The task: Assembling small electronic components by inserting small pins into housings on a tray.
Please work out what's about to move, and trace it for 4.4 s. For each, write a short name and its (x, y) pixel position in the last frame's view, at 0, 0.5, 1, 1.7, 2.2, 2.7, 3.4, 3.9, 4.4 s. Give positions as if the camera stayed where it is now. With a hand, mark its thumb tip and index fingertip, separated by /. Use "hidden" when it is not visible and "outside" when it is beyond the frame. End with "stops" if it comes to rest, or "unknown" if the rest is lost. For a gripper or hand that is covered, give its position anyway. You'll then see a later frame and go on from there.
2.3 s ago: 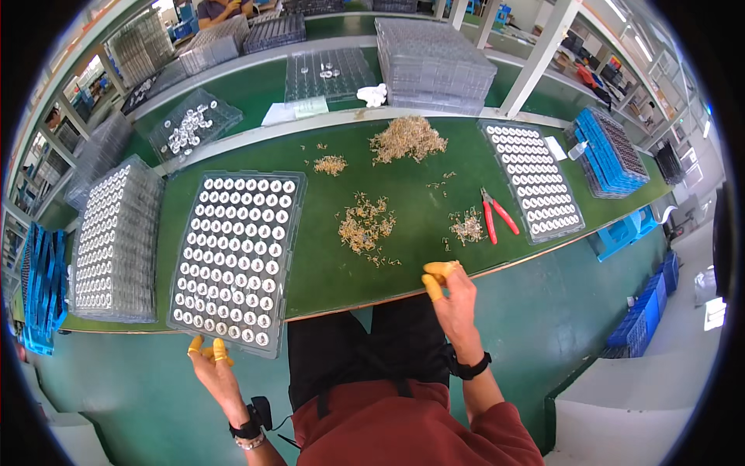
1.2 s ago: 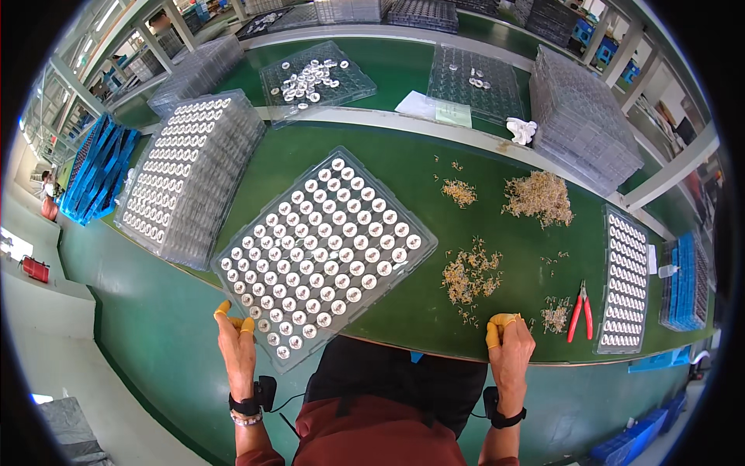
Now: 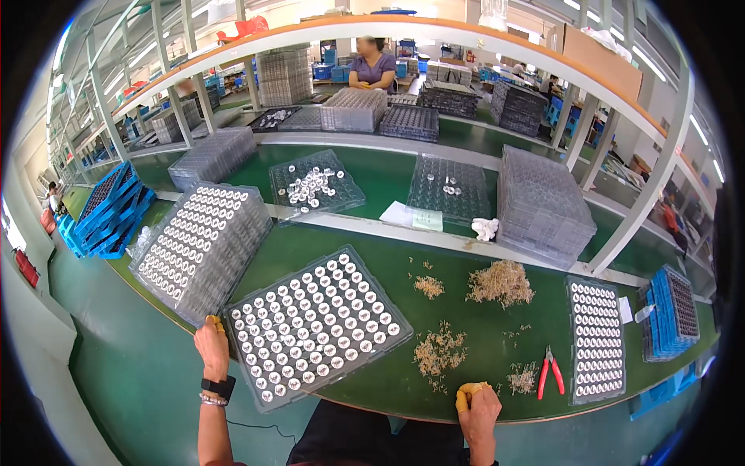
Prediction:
round white housing: (393, 330) (393, 330) (393, 330) (393, 330) (393, 330) (393, 330) (417, 336) (418, 371) (411, 373)
round white housing: (385, 318) (385, 318) (385, 318) (385, 318) (385, 318) (385, 318) (385, 318) (385, 318) (415, 318)
left hand: (216, 327)/(215, 322) (208, 326)/(208, 321) (326, 387)/(323, 374) (328, 386)/(338, 373) (327, 387)/(338, 378) (325, 385)/(327, 376) (388, 340)/(390, 332) (390, 374)/(389, 367) (383, 328)/(384, 321)
right hand: (461, 393)/(466, 392) (463, 392)/(469, 388) (412, 363)/(424, 337) (443, 360)/(448, 335) (468, 364)/(469, 343) (446, 394)/(447, 376) (468, 404)/(472, 394) (457, 390)/(466, 388) (463, 394)/(468, 391)

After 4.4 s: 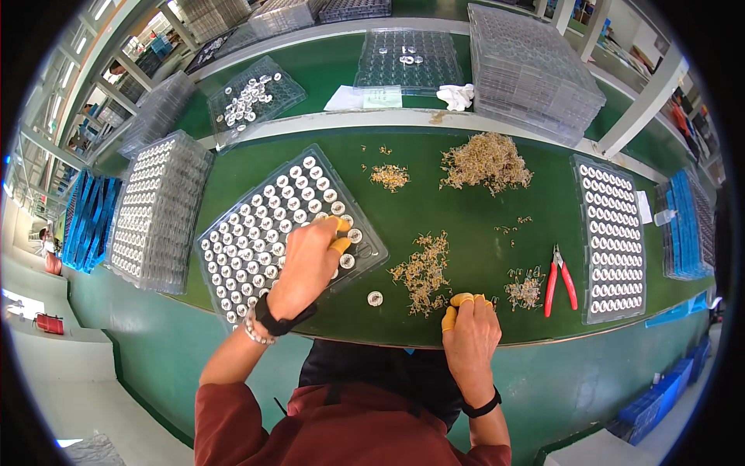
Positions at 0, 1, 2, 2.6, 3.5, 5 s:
round white housing: (354, 235) (397, 341) (401, 350) (401, 352) (391, 335) (403, 353)
left hand: (340, 243)/(340, 233) (394, 345)/(394, 335) (397, 353)/(399, 344) (398, 357)/(399, 346) (389, 335)/(400, 320) (402, 359)/(403, 349)
right hand: (453, 311)/(458, 307) (425, 336)/(430, 330) (411, 350)/(419, 346) (410, 350)/(417, 349) (446, 309)/(453, 301) (408, 355)/(415, 349)

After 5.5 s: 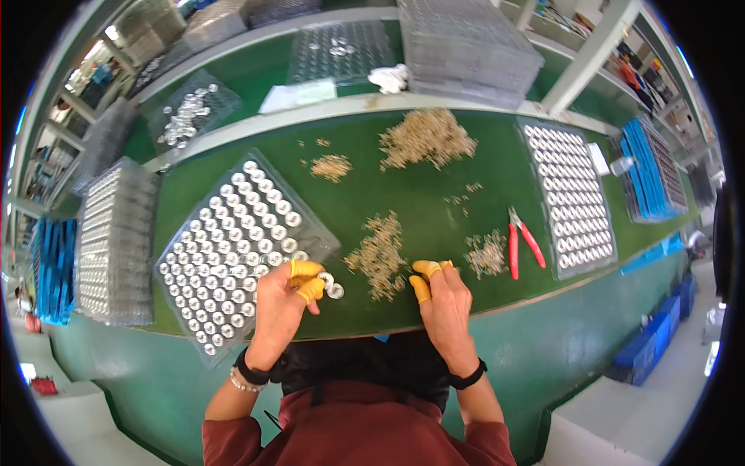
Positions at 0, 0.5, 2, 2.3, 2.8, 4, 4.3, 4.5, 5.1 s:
round white housing: (325, 280) (319, 242) stops
round white housing: (293, 219) (293, 219) (379, 322) (386, 333) (382, 333) (367, 320) (362, 318) (367, 320) (376, 326)
left hand: (322, 283)/(323, 272) (312, 238)/(307, 233) (373, 324)/(374, 315) (381, 336)/(382, 328) (379, 336)/(380, 328) (364, 326)/(368, 312) (357, 319)/(365, 306) (359, 321)/(368, 308) (373, 329)/(379, 317)
right hand: (419, 280)/(423, 272) (427, 280)/(433, 277) (404, 317)/(407, 309) (394, 332)/(400, 321) (389, 332)/(399, 324) (397, 317)/(403, 302) (419, 292)/(424, 284) (438, 294)/(443, 285) (428, 290)/(427, 280)

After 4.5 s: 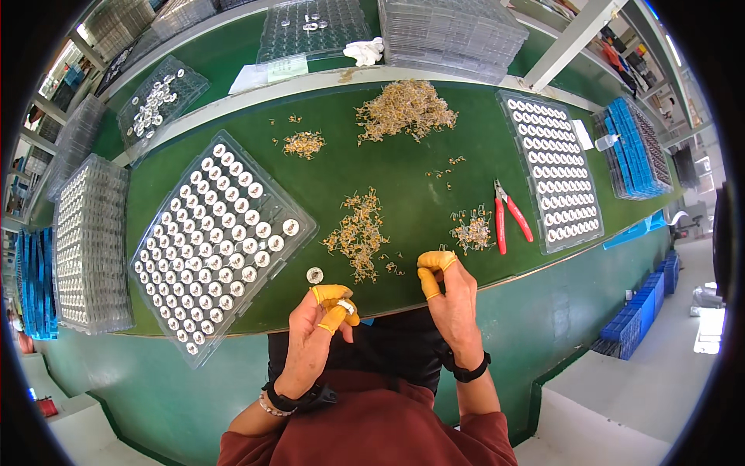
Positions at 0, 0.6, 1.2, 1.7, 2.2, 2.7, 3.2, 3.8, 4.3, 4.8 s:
round white housing: (347, 306) (358, 312) (364, 316) (372, 321) (370, 326) (375, 326) (279, 236) (280, 215) stops
left hand: (339, 308)/(347, 292) (354, 315)/(360, 301) (362, 320)/(362, 310) (368, 325)/(368, 316) (366, 328)/(367, 320) (367, 329)/(369, 323) (271, 236)/(271, 228) (261, 203)/(259, 199) (247, 187)/(241, 179) (251, 195)/(248, 186)
right hand: (421, 272)/(425, 263) (409, 269)/(408, 258) (416, 273)/(418, 261) (401, 305)/(401, 300) (382, 322)/(384, 316) (381, 327)/(384, 314) (409, 277)/(414, 270) (414, 272)/(416, 266) (421, 267)/(425, 258) (408, 278)/(414, 273)

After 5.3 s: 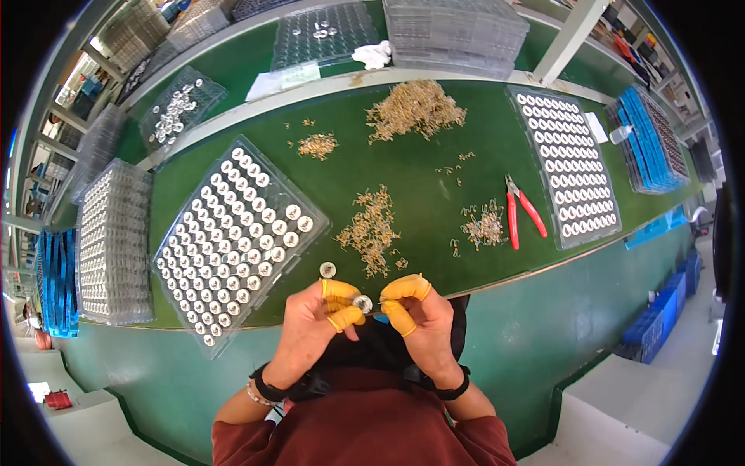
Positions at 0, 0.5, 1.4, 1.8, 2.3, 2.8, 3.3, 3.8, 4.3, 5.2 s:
round white housing: (362, 304) (378, 317) (372, 314) (367, 309) (359, 307) (381, 318) (380, 321) (379, 322) (306, 262) (284, 202)
left hand: (358, 309)/(358, 296) (372, 318)/(373, 308) (371, 320)/(371, 310) (365, 316)/(366, 300) (356, 306)/(364, 293) (377, 324)/(375, 311) (378, 327)/(378, 317) (378, 328)/(376, 318) (301, 268)/(303, 260) (265, 189)/(263, 185)
right hand: (383, 306)/(387, 293) (386, 313)/(393, 301) (378, 318)/(382, 309) (381, 317)/(391, 302) (417, 273)/(421, 264) (395, 316)/(395, 306) (392, 317)/(394, 308) (387, 324)/(388, 314) (409, 278)/(412, 267) (409, 270)/(416, 267)

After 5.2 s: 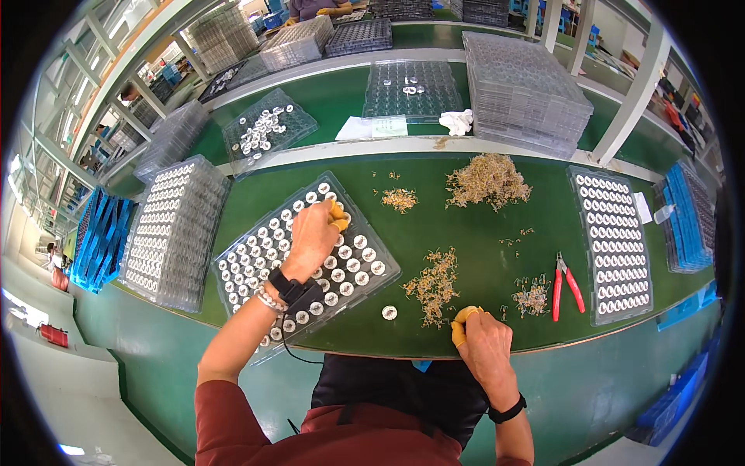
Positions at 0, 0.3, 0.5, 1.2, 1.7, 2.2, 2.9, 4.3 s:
round white housing: (346, 218) (346, 218) (342, 216) (402, 334) (422, 356) (427, 356) hidden (426, 346)
left hand: (341, 224)/(340, 220) (343, 218)/(335, 211) (335, 211)/(329, 206) (393, 337)/(398, 324) (414, 359)/(418, 350) (422, 358)/(426, 349) unknown
right hand: (457, 323)/(464, 322) (463, 323)/(471, 322) (476, 320)/(483, 317) (474, 335)/(479, 328) (474, 326)/(478, 316) (477, 322)/(484, 316) (440, 365)/(443, 356) (455, 344)/(459, 336)

